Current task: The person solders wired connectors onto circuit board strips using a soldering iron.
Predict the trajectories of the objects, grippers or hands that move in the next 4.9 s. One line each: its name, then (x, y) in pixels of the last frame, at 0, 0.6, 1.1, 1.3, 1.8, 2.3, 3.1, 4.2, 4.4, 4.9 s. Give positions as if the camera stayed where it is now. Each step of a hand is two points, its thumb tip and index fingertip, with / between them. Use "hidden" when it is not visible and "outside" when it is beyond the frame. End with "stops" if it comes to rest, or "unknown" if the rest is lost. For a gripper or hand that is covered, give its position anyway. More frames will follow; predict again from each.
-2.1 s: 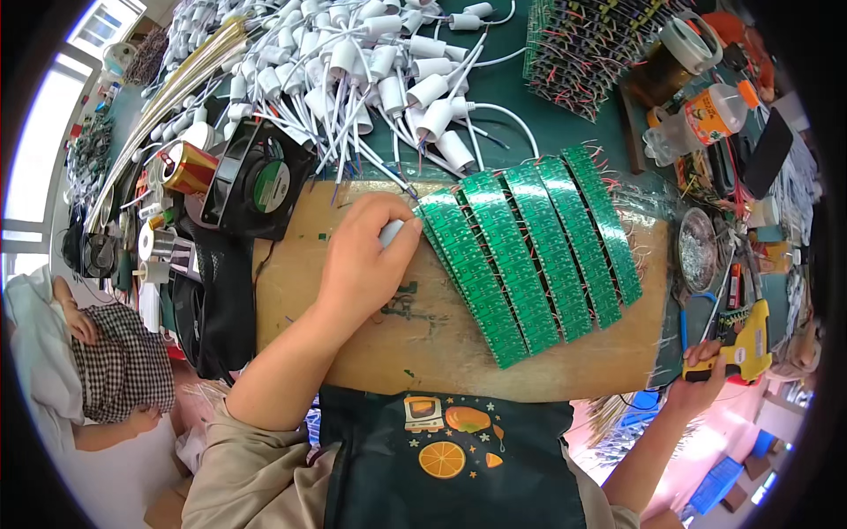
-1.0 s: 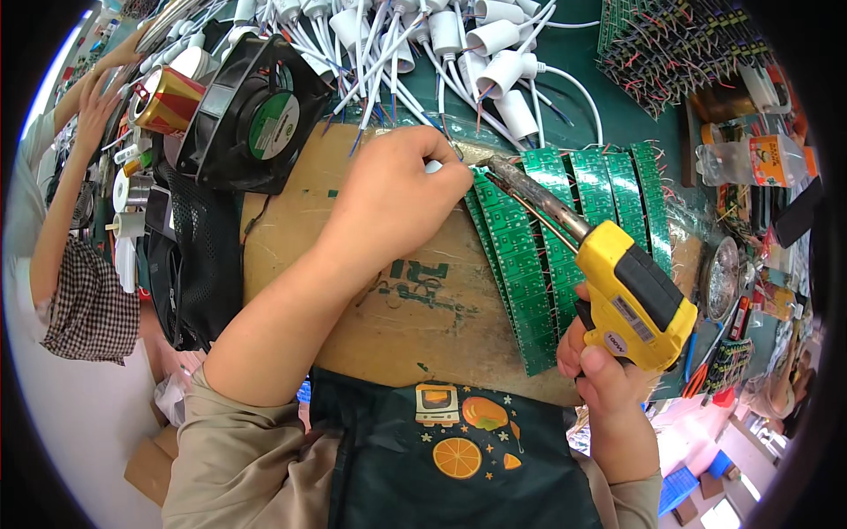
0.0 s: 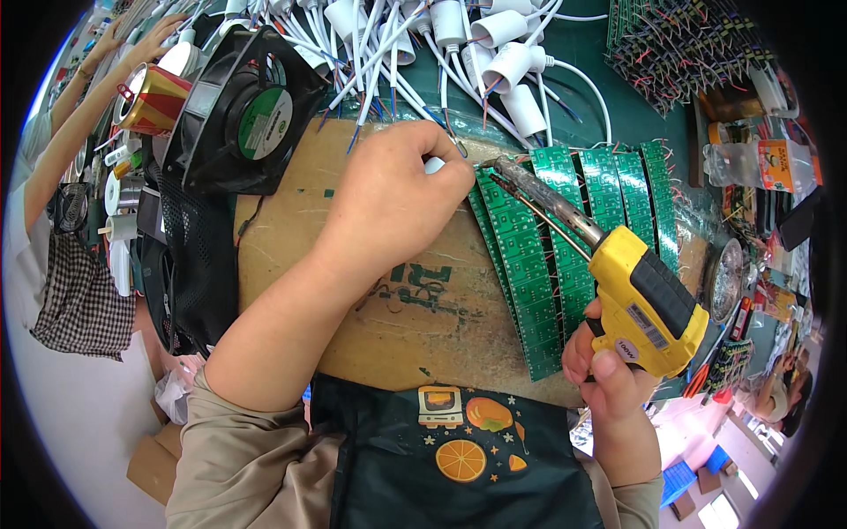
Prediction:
yellow soldering gun: (634, 283) (630, 281) (638, 287) (635, 290) (634, 286) (631, 284) (632, 283) (637, 280) (674, 305) (741, 418)
white wired lamp socket: (433, 165) (432, 164) (434, 164) (434, 164) (435, 159) hidden hidden hidden hidden (397, 190)
left hand: (456, 162)/(443, 167) (458, 165)/(446, 167) (458, 165)/(444, 166) (456, 164)/(443, 169) (456, 166)/(444, 171) (461, 164)/(449, 174) (462, 165)/(448, 174) (462, 166)/(445, 177) (470, 164)/(453, 171) (427, 160)/(417, 169)
right hand: (593, 357)/(587, 299) (583, 359)/(589, 294) (594, 361)/(590, 295) (596, 361)/(594, 291) (593, 360)/(587, 298) (592, 357)/(588, 301) (591, 355)/(586, 291) (597, 348)/(598, 285) (626, 369)/(615, 299) (715, 421)/(730, 390)

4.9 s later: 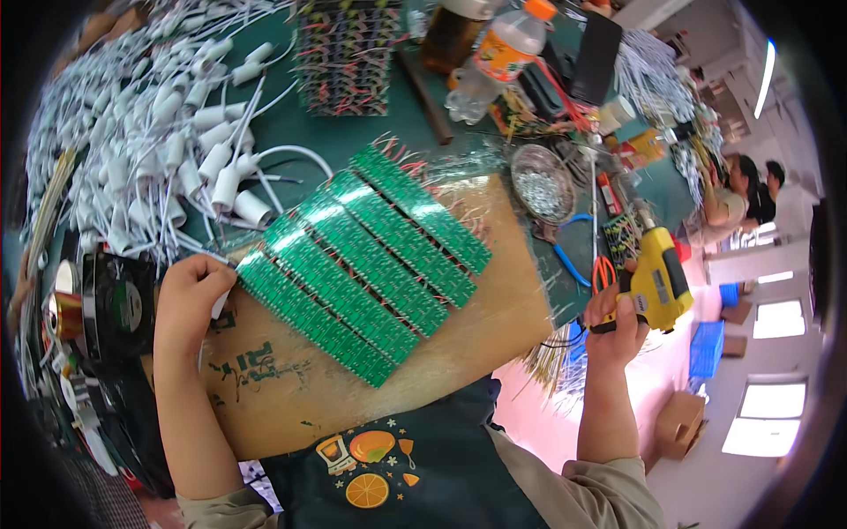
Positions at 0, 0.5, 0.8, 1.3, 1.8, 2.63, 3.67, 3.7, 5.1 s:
yellow soldering gun: (658, 268) (581, 263) (502, 257) (434, 248) (438, 252) (446, 255) (402, 280) (403, 280) (405, 273)
white wired lamp socket: (218, 305) (231, 291) (233, 299) (222, 276) stops
left hand: (227, 276)/(226, 285) (244, 263)/(242, 269) (246, 271)/(241, 276) (232, 279)/(215, 261) (238, 203)/(210, 194) (248, 302)/(248, 281) stops
right hand: (624, 296)/(625, 259) (553, 303)/(547, 267) (478, 324)/(460, 263) (429, 324)/(403, 267) (427, 324)/(405, 274) (443, 332)/(409, 275) (399, 357)/(399, 336) (399, 357)/(399, 335) (398, 346)/(392, 302)

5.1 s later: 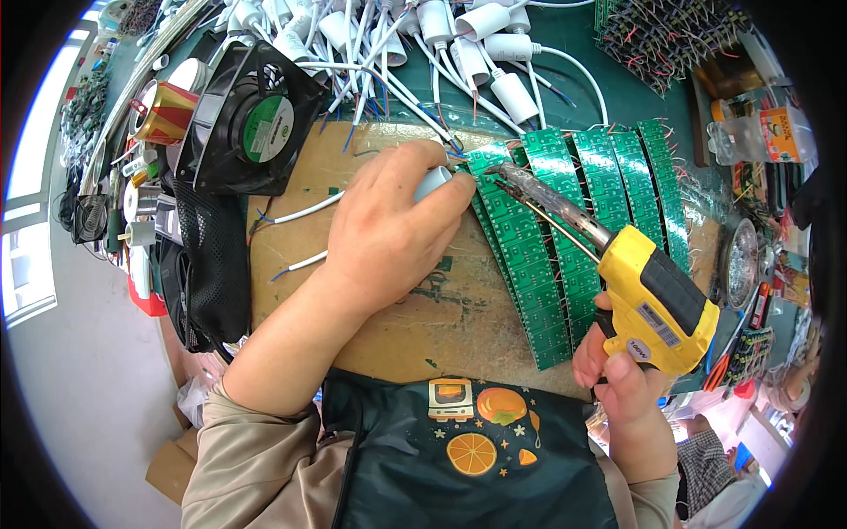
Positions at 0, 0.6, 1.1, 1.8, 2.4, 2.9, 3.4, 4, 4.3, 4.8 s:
yellow soldering gun: (644, 283) (636, 289) (636, 287) (630, 289) (727, 323) (748, 360) (696, 328) (670, 344) (674, 336) (698, 349)
white wired lamp socket: (431, 184) (431, 185) (436, 192) (437, 193) (437, 187) (443, 193) (429, 193) (433, 205) stops
left hand: (444, 202)/(465, 180) (442, 204)/(463, 183) (444, 207)/(465, 189) (444, 206)/(465, 187) (429, 200)/(451, 184) (446, 205)/(469, 187) (413, 216)/(418, 164) (371, 42)/(387, 20) (344, 34)/outside (283, 248)/(281, 232)
right hand: (608, 360)/(600, 294) (601, 363)/(598, 301) (595, 361)/(595, 306) (594, 363)/(596, 306) (693, 370)/(688, 310) (716, 375)/(729, 340) (650, 377)/(658, 296) (621, 380)/(629, 345) (631, 377)/(646, 301) (649, 391)/(658, 300)

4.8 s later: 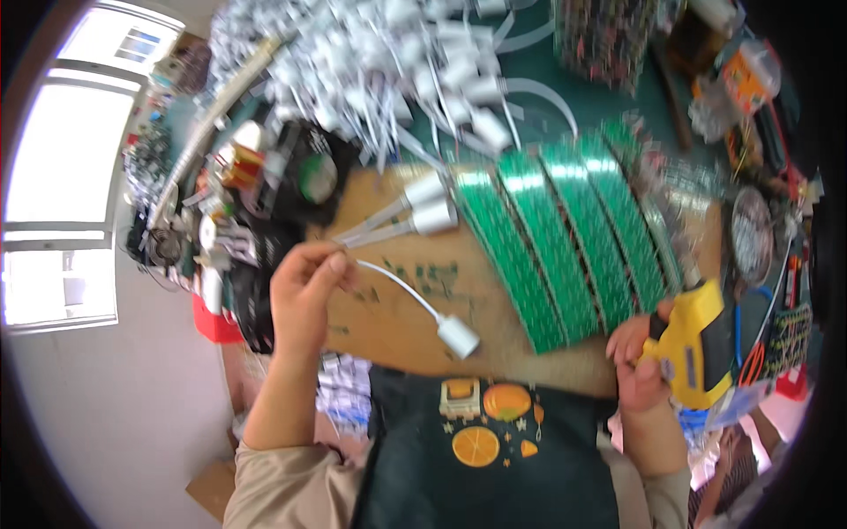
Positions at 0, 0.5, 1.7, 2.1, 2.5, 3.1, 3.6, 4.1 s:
yellow soldering gun: (697, 328) (699, 334) (650, 355) (623, 321) (619, 310) (619, 302) (618, 303) (621, 318)
white wired lamp socket: (457, 335) (475, 321) (435, 240) (457, 236) stops
left hand: (339, 258)/(338, 249) (474, 336)/(486, 300) (449, 260)/(449, 244) (469, 228)/(464, 221) stops
right hand: (644, 371)/(655, 289) (645, 372)/(660, 295) (591, 400)/(598, 373) (576, 380)/(589, 317) (568, 375)/(588, 317) (573, 367)/(587, 331) (573, 367)/(586, 321) (582, 393)/(583, 339)

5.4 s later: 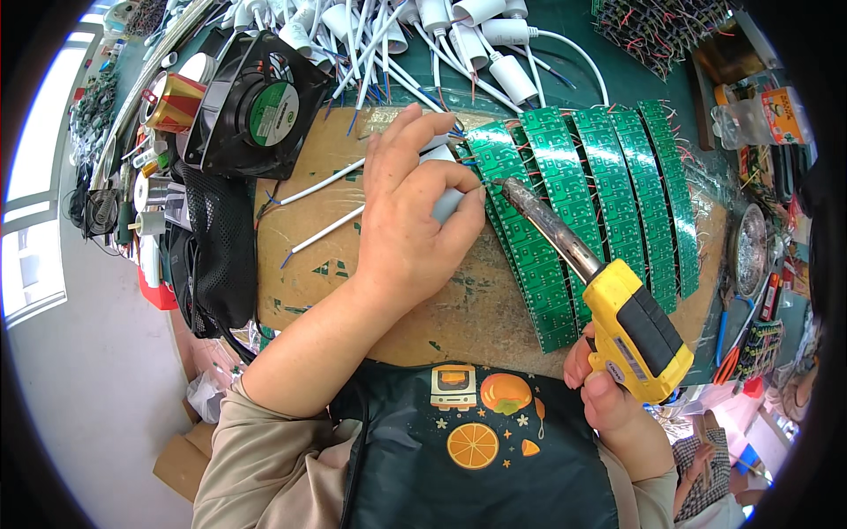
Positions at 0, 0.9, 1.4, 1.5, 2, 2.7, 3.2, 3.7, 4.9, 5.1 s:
yellow soldering gun: (626, 313) (649, 328) (638, 353) (638, 351) (630, 347) (628, 336) (651, 347) (652, 354) (627, 340) (626, 338)
white wired lamp socket: (447, 205) (448, 204) (441, 203) (445, 204) (432, 206) (461, 143) (451, 148) stops
white wired lamp socket: hidden hidden hidden hidden hidden hidden hidden (452, 227) (453, 213) (454, 210)
left hand: (467, 193)/(463, 186) (467, 193)/(463, 186) (462, 193)/(458, 184) (460, 202)/(458, 182) (394, 246)/(409, 212) (470, 29)/(455, 1) unknown
right hand: (578, 378)/(577, 354) (601, 395)/(598, 313) (585, 398)/(589, 369) (586, 398)/(591, 371) (579, 394)/(584, 374) (587, 382)/(586, 378) (600, 407)/(609, 326) (602, 405)/(599, 372) (577, 409)/(582, 349) (578, 406)/(583, 351)

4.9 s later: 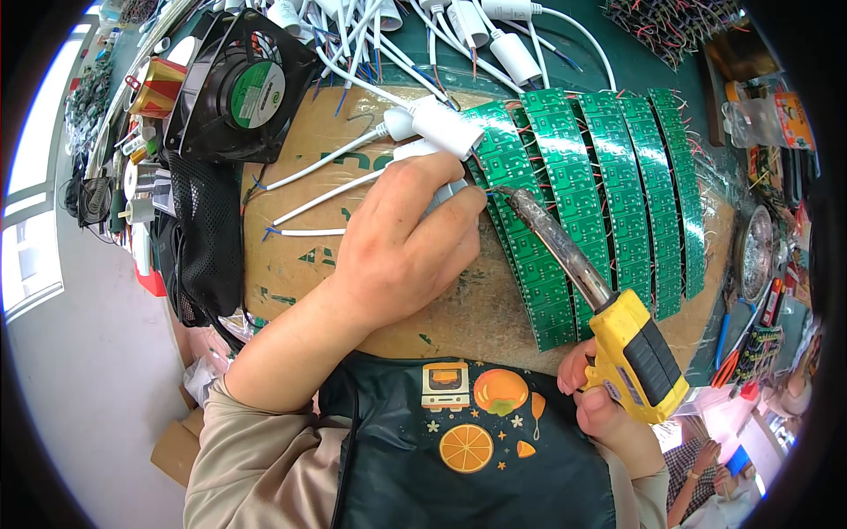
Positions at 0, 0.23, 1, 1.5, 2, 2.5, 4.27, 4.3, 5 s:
yellow soldering gun: (629, 340) (628, 338) (632, 342) (626, 342) (635, 343) (636, 344) (677, 340) (677, 341) (649, 360)
white wired lamp socket: hidden hidden hidden hidden hidden hidden (431, 291) (439, 283) (451, 228)
right hand: (573, 410)/(581, 346) (575, 408)/(582, 349) (580, 415)/(585, 341) (575, 393)/(573, 374) (588, 413)/(588, 325) (593, 414)/(592, 322) (633, 401)/(628, 308) (632, 401)/(627, 308) (604, 422)/(599, 328)

